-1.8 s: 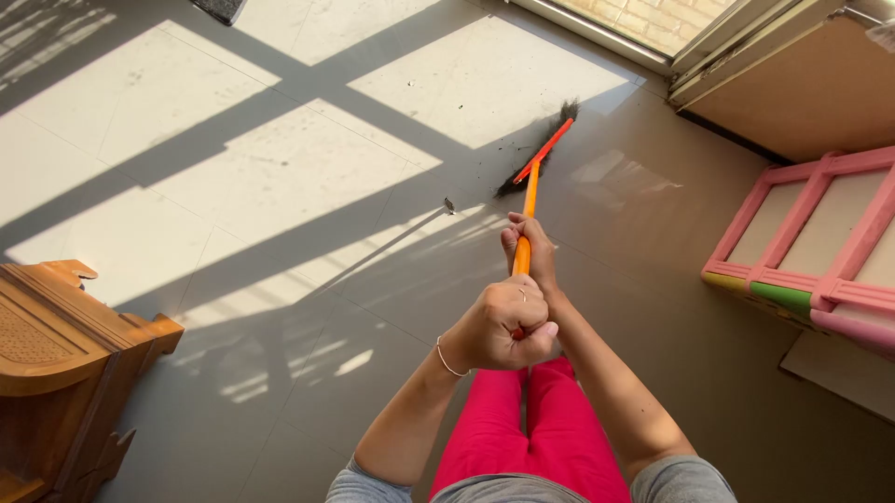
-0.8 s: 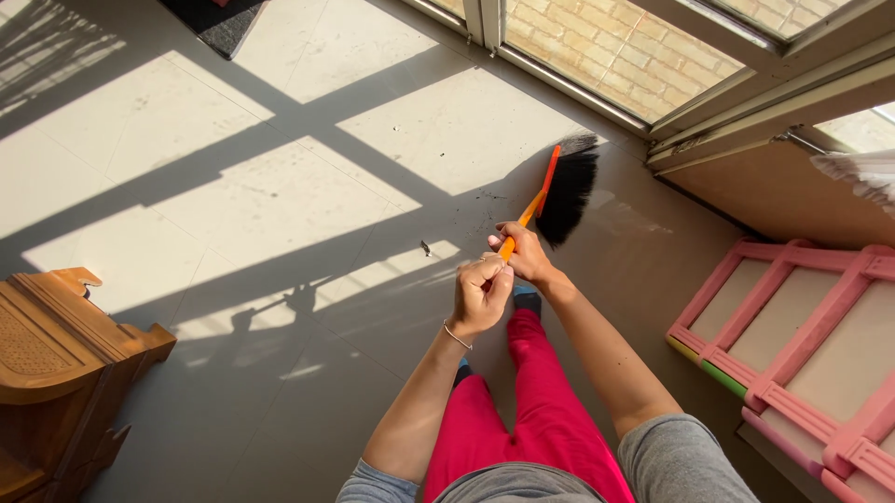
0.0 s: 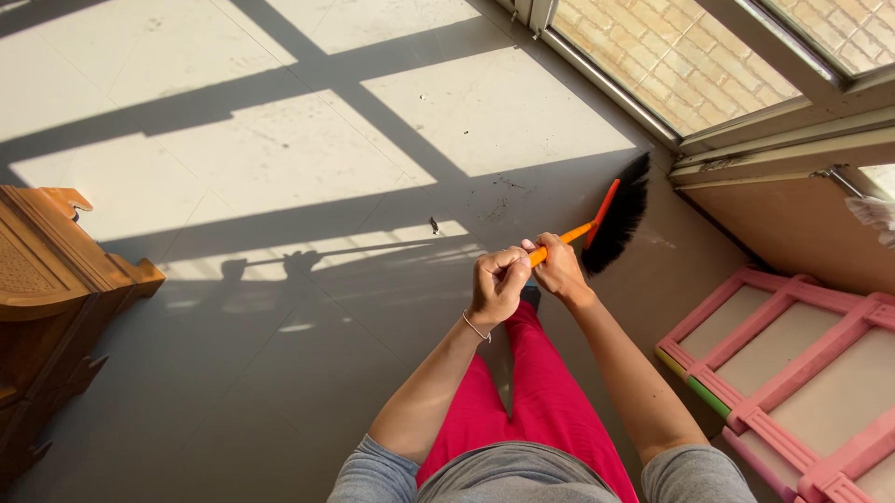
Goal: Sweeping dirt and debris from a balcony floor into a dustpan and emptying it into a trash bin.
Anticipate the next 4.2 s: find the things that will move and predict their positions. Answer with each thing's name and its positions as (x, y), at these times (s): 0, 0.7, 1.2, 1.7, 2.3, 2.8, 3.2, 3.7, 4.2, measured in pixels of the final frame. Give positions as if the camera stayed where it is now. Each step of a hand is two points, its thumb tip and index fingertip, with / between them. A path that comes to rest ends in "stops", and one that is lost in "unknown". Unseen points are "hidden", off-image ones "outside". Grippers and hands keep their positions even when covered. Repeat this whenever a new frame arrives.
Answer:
orange broom with black bristles: (573, 235) (243, 411) (321, 354) (494, 256) (534, 271) (564, 235) (541, 193) (329, 184) (238, 188)
left hand: (522, 259)/(519, 274) outside/(194, 440) (354, 381)/(349, 374) (523, 323)/(534, 321) (631, 345)/(648, 346) (611, 300)/(621, 292) (569, 261)/(564, 230) (385, 203)/(331, 182) (306, 217)/(262, 188)
right hand: (523, 247)/(537, 249) (264, 399)/(258, 390) (347, 356)/(349, 345) (501, 282)/(508, 280) (558, 292)/(558, 287) (586, 281)/(571, 270) (556, 228)/(542, 219) (329, 193)/(334, 190) (247, 193)/(256, 194)

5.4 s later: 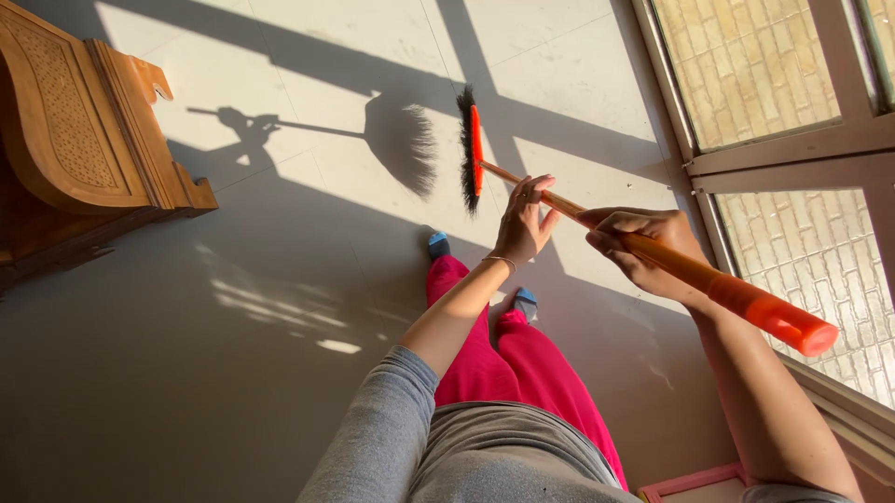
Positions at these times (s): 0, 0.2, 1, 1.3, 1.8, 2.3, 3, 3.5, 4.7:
orange broom with black bristles: (576, 212) (449, 167) (518, 79) (589, 103) (595, 20) (634, 167) (691, 288) (662, 270) outside
left hand: (558, 209)/(551, 179) (444, 164)/(444, 155) (523, 130)/(539, 104) (586, 145)/(599, 137) (589, 66)/(600, 58) (602, 217)/(635, 190) (666, 323)/(678, 322) (643, 293)/(656, 292) outside
right hand: (597, 240)/(598, 242) (453, 190)/(466, 188) (526, 114)/(529, 105) (587, 130)/(592, 124) (594, 63)/(597, 57) (634, 197)/(640, 192) (686, 332)/(690, 326) (660, 311)/(664, 305) outside

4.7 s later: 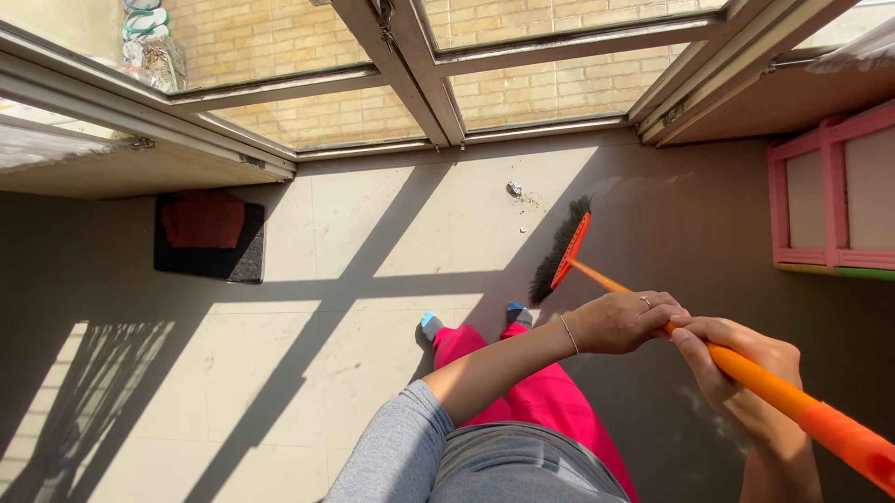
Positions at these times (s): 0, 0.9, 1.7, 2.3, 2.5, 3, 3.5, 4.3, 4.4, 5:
orange broom with black bristles: (622, 291) (482, 187) (482, 171) (519, 175) (516, 154) (522, 121) (577, 155) (601, 159) (618, 169) (583, 129)
white-framed glass door: (287, 70) outside outside outside (238, 77) stops
white-framed glass door: (559, 59) (559, 59) (559, 59) outside outside stops
crumpled silver wrapper: (513, 189) (513, 189) (513, 189) (513, 189) (500, 155) (464, 60) stops
left hand: (671, 338)/(684, 319) (401, 55)/(385, 2) outside (482, 73)/(472, 28) (482, 146)/(477, 114) (468, 167)/(462, 141) (541, 201)/(551, 150) (604, 217)/(618, 196) (603, 214)/(617, 196) (567, 187)/(580, 185)
right hand: (680, 328)/(680, 320) (486, 192)/(490, 190) (484, 179)/(487, 177) (528, 180)/(522, 184) (524, 161)/(517, 162) (532, 139)/(529, 137) (573, 164)/(575, 161) (592, 195)/(592, 187) (596, 200)/(595, 197) (560, 160)/(563, 159)

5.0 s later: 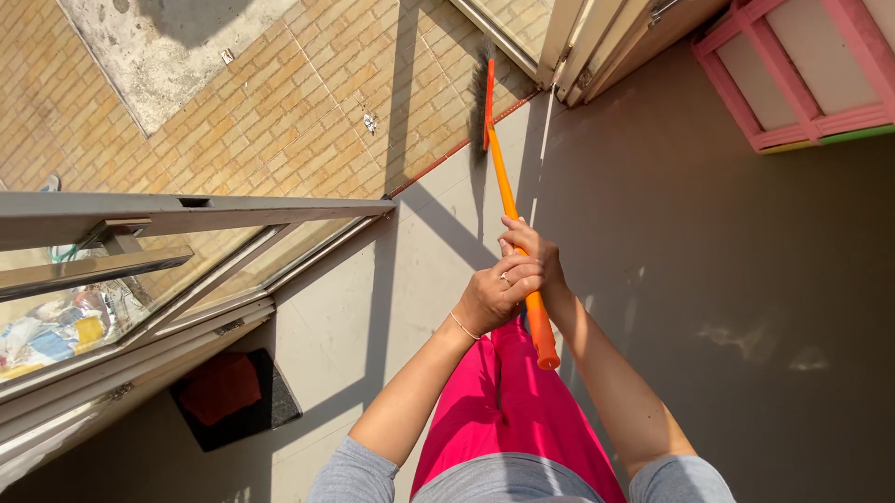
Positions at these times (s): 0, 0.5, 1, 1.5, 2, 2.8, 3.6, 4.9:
orange broom with black bristles: (509, 207) (671, 235) (650, 172) (553, 216) (395, 169) (334, 120) outside (253, 22)
left hand: (525, 278)/(537, 277) (627, 300)/(632, 287) (622, 251)/(633, 240) (574, 287)/(553, 284) (466, 186)/(451, 199) (325, 77)/(309, 99) outside outside
right hand: (504, 240)/(506, 238) (629, 280)/(629, 263) (617, 216)/(614, 206) (532, 251)/(534, 247) (414, 195)/(415, 186) (348, 125)/(354, 133) (253, 34)/(258, 30) (296, 23)/(304, 40)

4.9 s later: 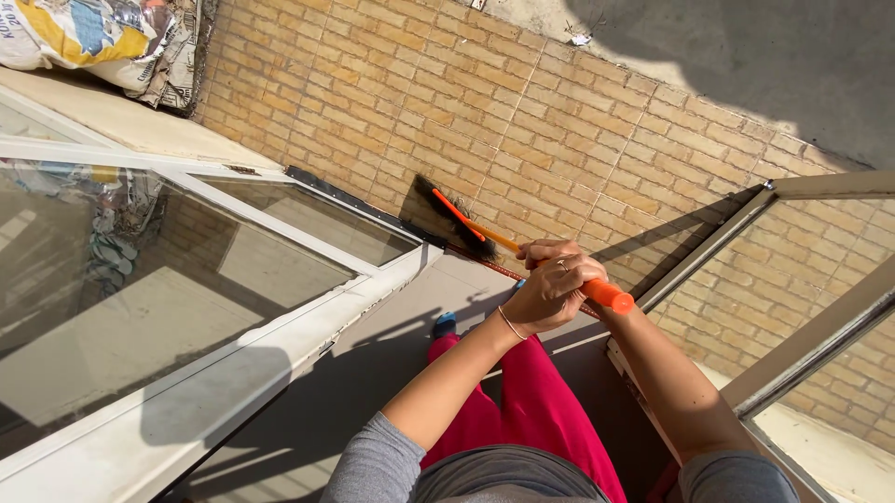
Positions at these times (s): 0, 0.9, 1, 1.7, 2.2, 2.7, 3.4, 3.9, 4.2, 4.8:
orange broom with black bristles: (515, 247) (539, 123) (516, 112) outside outside outside outside outside outside outside
crumpled silver wrapper: (579, 39) (579, 39) (579, 39) (579, 39) (579, 39) (579, 39) outside outside outside hidden
left hand: (592, 282)/(601, 275) (614, 235)/(598, 218) (632, 215)/(609, 193) (546, 19)/outside outside outside outside outside outside outside
right hand: (537, 266)/(528, 261) (551, 189)/(551, 183) (543, 180)/(545, 176) (537, 23)/(534, 18) outside outside outside outside outside outside

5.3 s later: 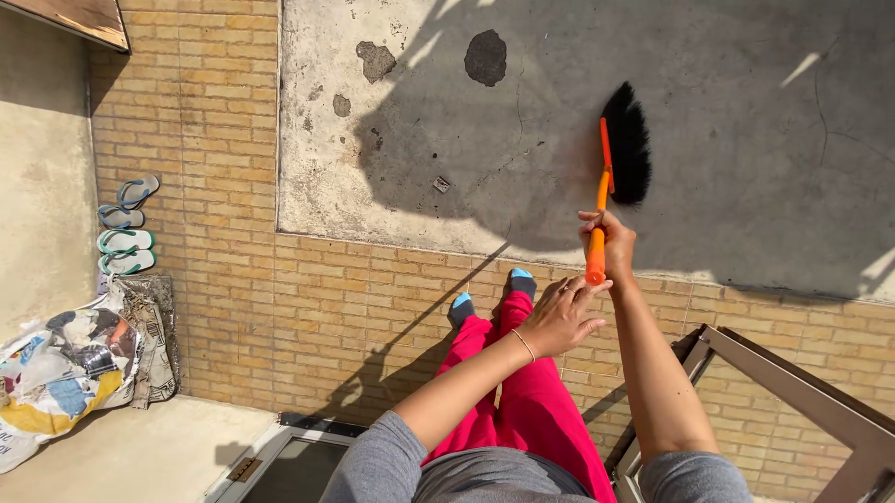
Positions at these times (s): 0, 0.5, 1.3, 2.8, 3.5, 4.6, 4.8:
orange broom with black bristles: (603, 198) (582, 200) (532, 216) (460, 172) (530, 137) outside outside
left hand: (604, 322)/(609, 280) (597, 257)/(556, 224) (555, 248)/(537, 206) (459, 265)/(439, 238) (453, 261)/(429, 234) outside outside
right hand: (585, 230)/(588, 228) (588, 212)/(598, 218) (543, 223)/(553, 228) (464, 149)/(482, 176) (632, 46)/(623, 114) outside outside

